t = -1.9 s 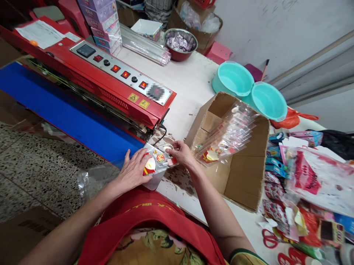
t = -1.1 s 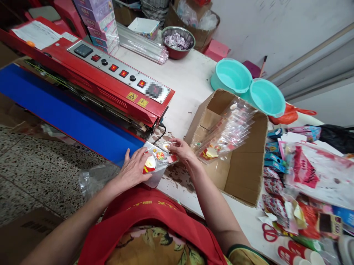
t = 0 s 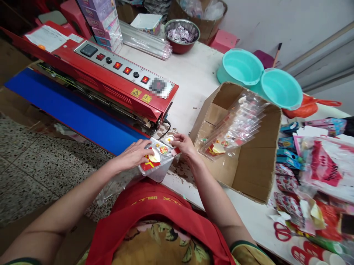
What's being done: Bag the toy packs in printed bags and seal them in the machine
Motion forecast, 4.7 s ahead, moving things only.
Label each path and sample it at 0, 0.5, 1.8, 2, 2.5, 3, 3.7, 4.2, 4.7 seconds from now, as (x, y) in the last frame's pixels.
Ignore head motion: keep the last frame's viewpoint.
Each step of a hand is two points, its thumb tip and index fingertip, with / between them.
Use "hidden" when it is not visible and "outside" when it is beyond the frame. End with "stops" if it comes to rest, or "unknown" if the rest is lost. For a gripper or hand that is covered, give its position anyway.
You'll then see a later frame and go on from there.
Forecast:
clear bag of toy food: (157, 155) (157, 158) (144, 164) (147, 158) (123, 142) (105, 112) (105, 112) hidden hidden
clear bag of toy food: (222, 143) (222, 143) (222, 143) (222, 143) (222, 143) (227, 144) (238, 163) (156, 164) (113, 142)
clear bag of toy food: hidden hidden hidden hidden hidden hidden (288, 127) (288, 127) (261, 123)
left hand: (148, 158)/(154, 156) (156, 153)/(156, 156) unknown
right hand: (169, 142)/(173, 136) (166, 143)/(169, 136) (160, 142)/(163, 143) (161, 135)/(166, 135) (189, 136)/(196, 132) (241, 142)/(249, 137) (256, 149)/(255, 149) (168, 137)/(173, 135) (202, 126)/(219, 118)

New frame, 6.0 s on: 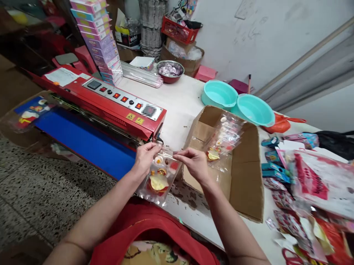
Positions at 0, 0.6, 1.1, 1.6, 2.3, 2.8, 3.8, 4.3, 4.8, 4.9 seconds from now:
clear bag of toy food: (160, 176) (126, 163) (93, 141) (93, 141) (93, 141) hidden hidden hidden hidden hidden
clear bag of toy food: (217, 149) (217, 149) (222, 148) (193, 165) (133, 169) (98, 146) (98, 146) hidden hidden hidden
clear bag of toy food: hidden hidden hidden (219, 139) (219, 139) (222, 142) (146, 169) (123, 160) (107, 128) (107, 128)
clear bag of toy food: hidden hidden hidden hidden hidden hidden (216, 141) (216, 141) (221, 141) (225, 139)
left hand: (163, 145)/(161, 148) (128, 144)/(122, 142) (137, 152)/(133, 148) (185, 147)/(181, 137) (137, 147)/(133, 145) (126, 143)/(119, 137) (151, 144)/(149, 150) (121, 143)/(115, 140) (150, 152)/(143, 144) (158, 155)/(153, 146)
right hand: (173, 155)/(177, 156) (154, 142)/(160, 141) (228, 143)/(237, 146) (210, 153)/(211, 151) (150, 144)/(155, 144) (231, 141)/(240, 138) (160, 154)/(164, 152) (169, 139)/(175, 137) (210, 148)/(234, 146) (214, 147)/(241, 144)

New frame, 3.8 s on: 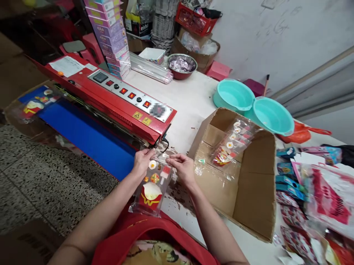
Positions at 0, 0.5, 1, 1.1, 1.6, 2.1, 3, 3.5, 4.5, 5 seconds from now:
clear bag of toy food: (153, 185) (126, 165) (111, 134) (111, 134) (111, 134) (111, 134) hidden hidden hidden hidden
clear bag of toy food: (227, 150) (227, 150) (233, 148) (239, 148) (173, 167) (137, 180) (141, 173) (147, 174) stops
left hand: (157, 147)/(155, 153) (125, 143)/(119, 139) (156, 156)/(148, 147) (164, 161)/(159, 151) (163, 179)/(165, 165) (123, 168)/(126, 163) (132, 180)/(125, 158) (144, 185)/(145, 165) stops
right hand: (167, 160)/(170, 158) (177, 144)/(183, 141) (219, 155)/(246, 155) (224, 155)/(256, 155) (210, 161)/(221, 150) (163, 172)/(167, 167) (167, 169)/(171, 157) (170, 178)/(169, 170) (170, 158)/(170, 158) (165, 160)/(165, 159)

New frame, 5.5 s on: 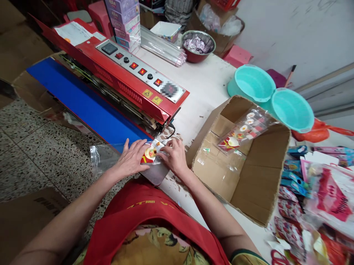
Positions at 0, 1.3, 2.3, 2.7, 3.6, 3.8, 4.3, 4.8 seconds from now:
clear bag of toy food: (150, 154) (149, 155) (152, 154) (149, 154) (153, 153) (154, 153) (157, 152) (147, 170)
left hand: (149, 164)/(151, 145) (143, 166)/(147, 148) (144, 166)/(147, 147) (144, 166)/(148, 147) (148, 161)/(154, 147) (149, 158)/(154, 154) (154, 155)/(152, 159) (170, 151)/(170, 152)
right hand: (158, 153)/(160, 150) (154, 149)/(156, 150) (172, 151)/(172, 145) (152, 154)/(154, 152) (168, 149)/(171, 141) (169, 156)/(178, 143) (170, 154)/(178, 143) (162, 160)/(162, 154)

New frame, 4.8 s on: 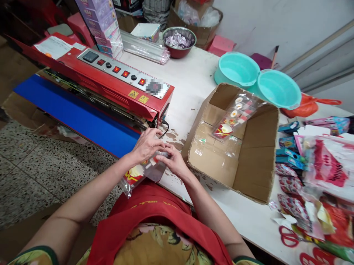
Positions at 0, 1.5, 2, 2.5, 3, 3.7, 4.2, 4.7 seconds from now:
clear bag of toy food: (142, 166) (127, 147) (112, 109) (112, 109) (112, 109) hidden hidden hidden
clear bag of toy food: (228, 124) (228, 124) (235, 121) (199, 138) (154, 161) (134, 147) (101, 119) (101, 119)
clear bag of toy food: hidden hidden hidden (227, 125) (227, 125) (227, 125) (225, 130) (191, 142)
left hand: (164, 146)/(164, 147) (128, 126)/(123, 124) (150, 134)/(143, 124) (197, 138)/(190, 125) (155, 133)/(155, 133) (135, 129)/(130, 127) (140, 129)/(130, 120) (189, 142)/(185, 130)
right hand: (156, 156)/(157, 150) (178, 119)/(183, 118) (220, 125)/(247, 126) (193, 145)/(225, 125) (165, 138)/(167, 139) (161, 122)/(166, 122) (214, 136)/(237, 132) unknown

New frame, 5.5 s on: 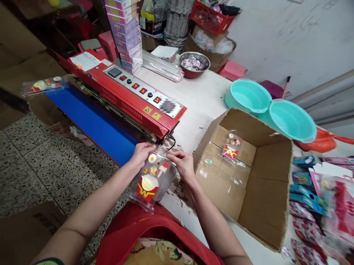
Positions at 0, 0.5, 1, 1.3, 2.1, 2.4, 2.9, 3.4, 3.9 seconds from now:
clear bag of toy food: (151, 179) (136, 161) (124, 126) (124, 126) (124, 126) hidden hidden hidden hidden
clear bag of toy food: (231, 148) (231, 148) (234, 143) (238, 149) (158, 179) (151, 174) (151, 170) stops
left hand: (159, 145)/(156, 147) (139, 141)/(135, 137) (150, 146)/(142, 137) (197, 165)/(191, 151) (159, 177)/(161, 164) (156, 167)/(156, 155) (164, 166)/(164, 166) (164, 165)/(166, 162) (167, 183)/(170, 163)
right hand: (166, 155)/(169, 155) (173, 139)/(175, 140) (222, 151)/(245, 151) (222, 163)/(256, 156) (179, 162)/(188, 145) (169, 164)/(172, 166) (171, 168)/(168, 162) (171, 165)/(169, 165) (173, 173)/(177, 177)

